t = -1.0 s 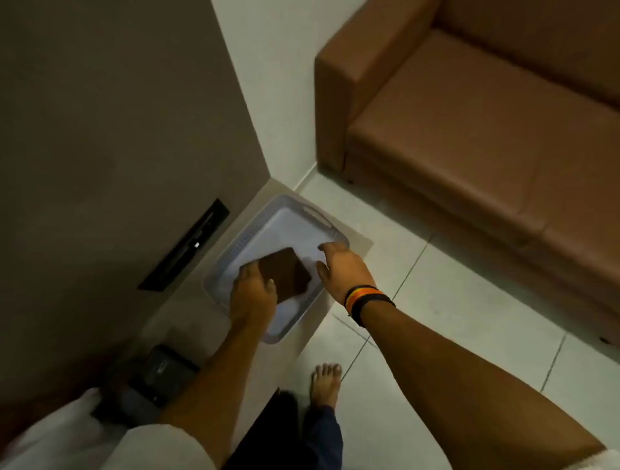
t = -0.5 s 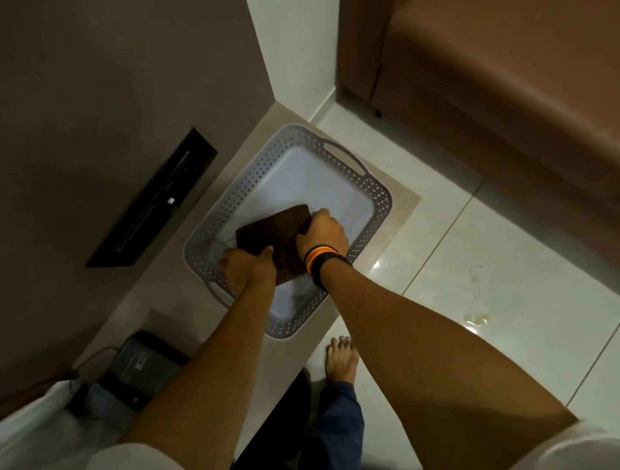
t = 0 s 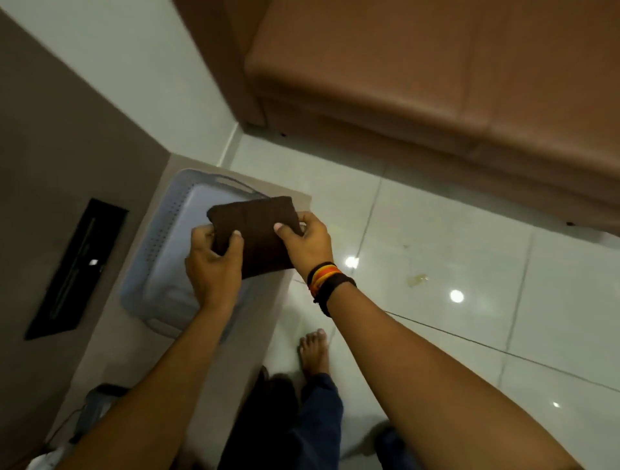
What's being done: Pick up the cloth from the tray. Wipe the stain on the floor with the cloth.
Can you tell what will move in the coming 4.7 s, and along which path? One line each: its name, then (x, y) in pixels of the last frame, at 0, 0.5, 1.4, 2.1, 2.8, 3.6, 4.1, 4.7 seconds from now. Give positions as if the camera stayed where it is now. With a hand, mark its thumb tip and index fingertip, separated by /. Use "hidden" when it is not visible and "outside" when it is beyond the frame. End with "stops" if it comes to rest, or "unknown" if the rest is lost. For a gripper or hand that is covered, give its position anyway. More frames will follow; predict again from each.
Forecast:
folded dark brown cloth: (255, 235) (436, 312) (421, 297) (432, 256) (399, 265) (411, 317) (430, 269) (419, 324)
left hand: (234, 234)/(222, 234) (423, 306)/(410, 301) (386, 306)/(374, 255) (386, 305)/(373, 253) (385, 304)/(373, 253) (397, 314)/(383, 283) (398, 315)/(376, 264) (416, 317)/(409, 296)
right hand: (279, 224)/(285, 221) (461, 315)/(462, 304) (408, 299)/(416, 281) (420, 249)/(435, 239) (387, 269)/(393, 252) (414, 314)/(431, 315) (427, 267)/(446, 258) (421, 332)/(436, 342)

